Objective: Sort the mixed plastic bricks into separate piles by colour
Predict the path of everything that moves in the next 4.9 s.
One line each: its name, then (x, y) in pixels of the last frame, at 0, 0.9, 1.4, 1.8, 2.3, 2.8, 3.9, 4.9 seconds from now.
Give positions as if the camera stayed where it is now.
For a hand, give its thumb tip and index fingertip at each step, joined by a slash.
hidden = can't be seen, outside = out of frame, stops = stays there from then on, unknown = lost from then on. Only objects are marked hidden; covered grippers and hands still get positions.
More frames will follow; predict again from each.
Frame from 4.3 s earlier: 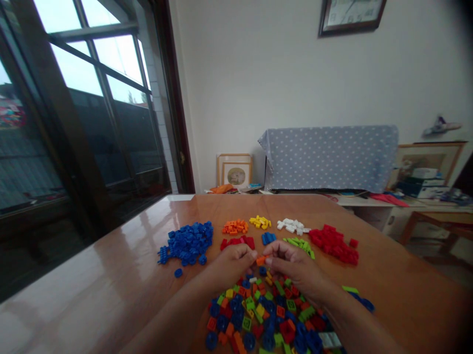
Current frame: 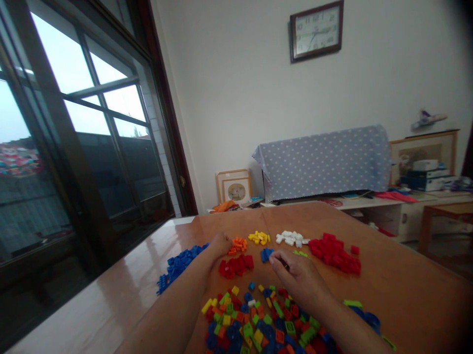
left hand: (235, 243)/(233, 243) (231, 242)/(233, 236) (226, 250)/(229, 249) (224, 274)/(230, 272) (243, 293)/(254, 284) (256, 311)/(267, 298) (235, 288)/(242, 288) (216, 292)/(217, 302)
right hand: (275, 260)/(273, 270) (276, 258)/(275, 269) (276, 260)/(276, 269) (278, 262)/(278, 270) (276, 281)/(266, 272) unknown

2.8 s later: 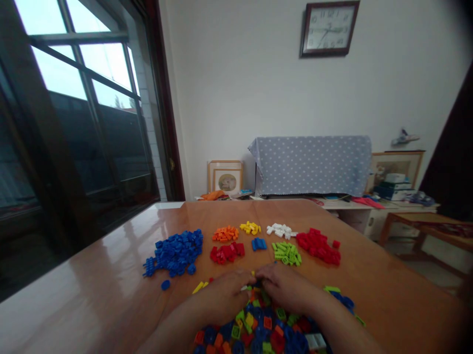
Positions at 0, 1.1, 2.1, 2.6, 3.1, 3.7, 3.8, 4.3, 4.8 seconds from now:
left hand: (250, 294)/(260, 282) (231, 273)/(236, 273) (209, 276)/(210, 285) (210, 279)/(212, 286) unknown

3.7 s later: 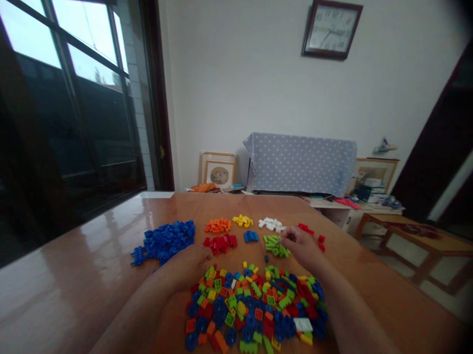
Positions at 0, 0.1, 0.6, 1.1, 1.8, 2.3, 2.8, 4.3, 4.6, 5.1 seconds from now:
left hand: (205, 265)/(211, 264) (205, 265)/(210, 266) (204, 266)/(210, 265) (202, 266)/(207, 267) (203, 274)/(212, 274) (201, 271)/(207, 270) (220, 261)/(226, 257) (230, 247)/(230, 248) stops
right hand: (281, 242)/(283, 243) (290, 236)/(291, 238) (285, 239)/(282, 236) (271, 254)/(268, 257) (268, 254)/(262, 253) (265, 252)/(262, 255) (253, 258)/(251, 260) (288, 239)/(285, 241) (286, 243)/(282, 242) (280, 251)/(276, 247)

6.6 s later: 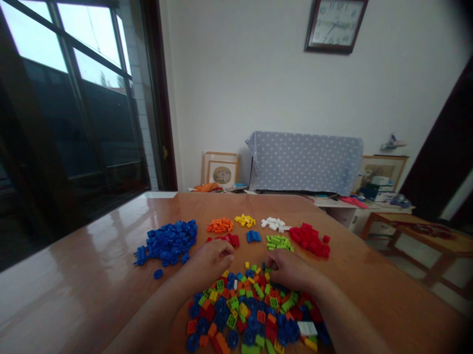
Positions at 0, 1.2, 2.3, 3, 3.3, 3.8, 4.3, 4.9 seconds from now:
left hand: (232, 257)/(234, 260) (230, 257)/(232, 259) (229, 266)/(232, 262) stops
right hand: (275, 275)/(271, 270) (290, 239)/(287, 233) (257, 270)/(256, 268) (287, 240)/(283, 237) (289, 241)/(286, 239) (279, 273)/(280, 272) (280, 272)/(283, 272) (289, 246)/(290, 248)

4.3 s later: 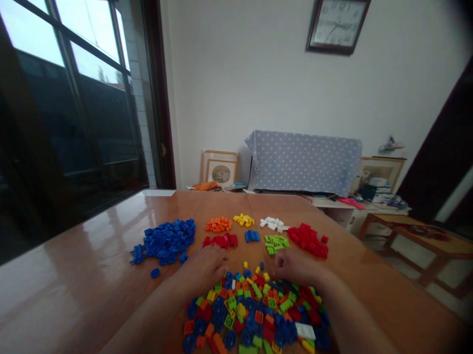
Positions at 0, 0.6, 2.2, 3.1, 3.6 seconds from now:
right hand: (279, 272)/(281, 272) (288, 246)/(288, 248) (269, 265)/(262, 266) (288, 237)/(284, 236) (283, 232)/(280, 229)

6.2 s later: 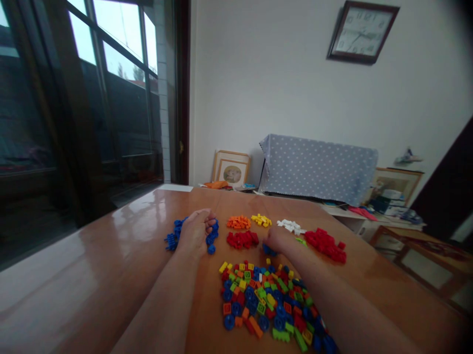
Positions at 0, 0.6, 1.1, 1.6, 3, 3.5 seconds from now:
left hand: (211, 211)/(210, 212) (214, 211)/(213, 213) (215, 211)/(214, 213) (224, 214)/(223, 216) (258, 240)/(260, 240) (257, 238)/(259, 239)
right hand: (263, 243)/(266, 241) (271, 248)/(276, 248) (271, 241)/(277, 242) (292, 221)/(293, 229) (311, 278)/(308, 278) (310, 281)/(308, 281)

